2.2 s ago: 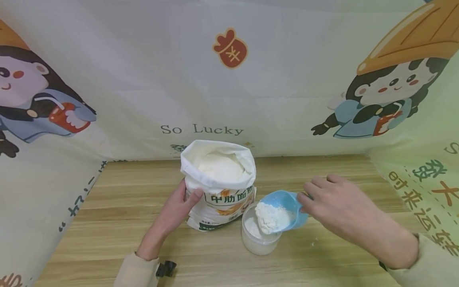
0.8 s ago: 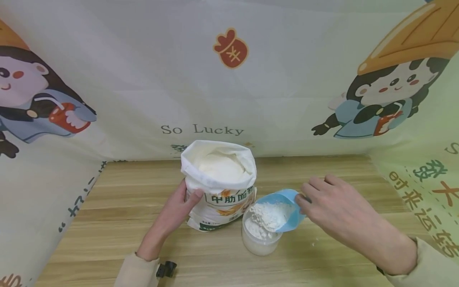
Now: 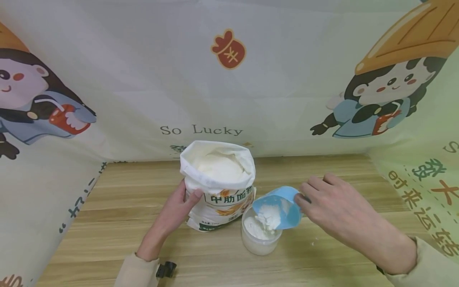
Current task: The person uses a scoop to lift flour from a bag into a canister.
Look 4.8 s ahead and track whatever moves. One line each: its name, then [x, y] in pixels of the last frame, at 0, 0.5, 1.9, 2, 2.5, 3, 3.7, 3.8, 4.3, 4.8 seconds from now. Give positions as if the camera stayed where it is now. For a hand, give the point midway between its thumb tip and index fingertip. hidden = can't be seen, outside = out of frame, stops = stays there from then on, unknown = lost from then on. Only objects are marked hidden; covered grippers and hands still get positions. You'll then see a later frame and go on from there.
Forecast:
blue plastic scoop: [280, 207] [280, 206] [287, 183] [285, 177] [260, 166] [245, 160] [239, 166] [239, 167] [237, 171] [231, 172]
right hand: [296, 195] [296, 196] [309, 184] [307, 180] [280, 167] [267, 162] [257, 164] [257, 165] [253, 168] [254, 169]

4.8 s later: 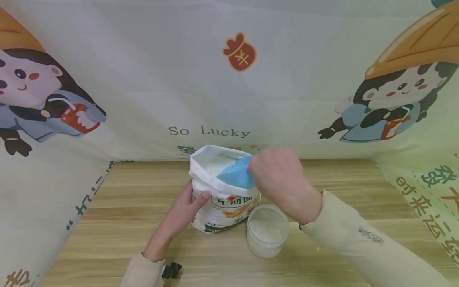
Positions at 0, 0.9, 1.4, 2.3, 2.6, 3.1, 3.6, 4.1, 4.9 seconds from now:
blue plastic scoop: [239, 174] [236, 173] [234, 172] [232, 166] [237, 168] [237, 175] [232, 174] [230, 171] [229, 168]
right hand: [261, 171] [253, 173] [250, 173] [243, 168] [251, 171] [253, 169] [248, 169] [243, 171] [240, 173]

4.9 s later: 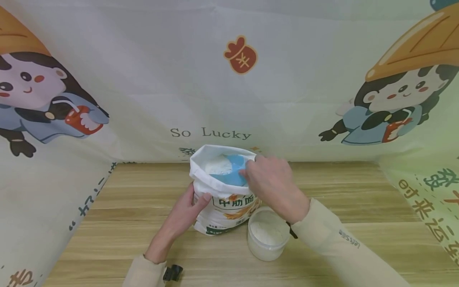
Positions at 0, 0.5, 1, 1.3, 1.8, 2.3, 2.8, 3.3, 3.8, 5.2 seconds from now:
blue plastic scoop: [230, 170] [229, 168] [229, 165] [229, 165] [235, 164] [243, 160] [250, 159] [255, 159] [264, 160] [300, 194]
right hand: [241, 175] [243, 173] [244, 169] [246, 168] [254, 167] [262, 164] [269, 164] [273, 165] [283, 166] [315, 194]

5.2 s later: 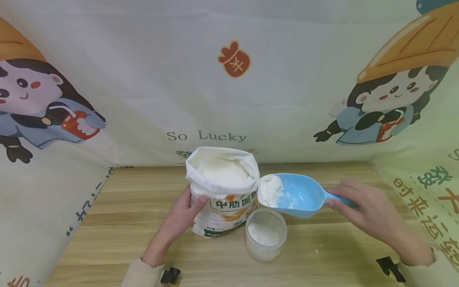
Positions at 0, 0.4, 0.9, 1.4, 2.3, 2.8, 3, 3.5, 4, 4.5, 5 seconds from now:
blue plastic scoop: [296, 195] [299, 208] [299, 216] [296, 218] [292, 218] [290, 219] [290, 218] [288, 218] [286, 218] [284, 216] [284, 214]
right hand: [310, 194] [313, 205] [312, 210] [307, 211] [303, 210] [300, 209] stops

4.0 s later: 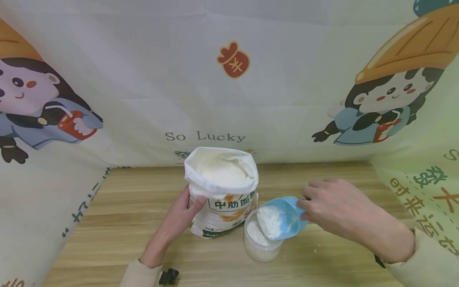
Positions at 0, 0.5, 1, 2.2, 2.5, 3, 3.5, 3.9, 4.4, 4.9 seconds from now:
blue plastic scoop: [285, 218] [282, 216] [282, 214] [298, 204] [300, 195] [290, 173] [258, 167] [248, 166] [240, 171] [236, 174]
left hand: [201, 185] [201, 185] [201, 185] [205, 189] [206, 192] stops
right hand: [293, 209] [293, 210] [296, 210] [313, 201] [315, 194] [306, 176] [277, 168] [273, 165] [261, 166] [253, 167]

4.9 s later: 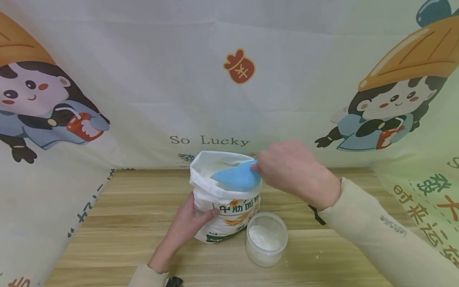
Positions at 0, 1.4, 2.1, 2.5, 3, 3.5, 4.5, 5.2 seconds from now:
blue plastic scoop: [240, 177] [231, 180] [228, 177] [227, 176] [231, 172] [241, 179] [232, 177] [229, 176]
right hand: [257, 171] [249, 177] [240, 181] [241, 180] [247, 177] [257, 174] [243, 180] [243, 179]

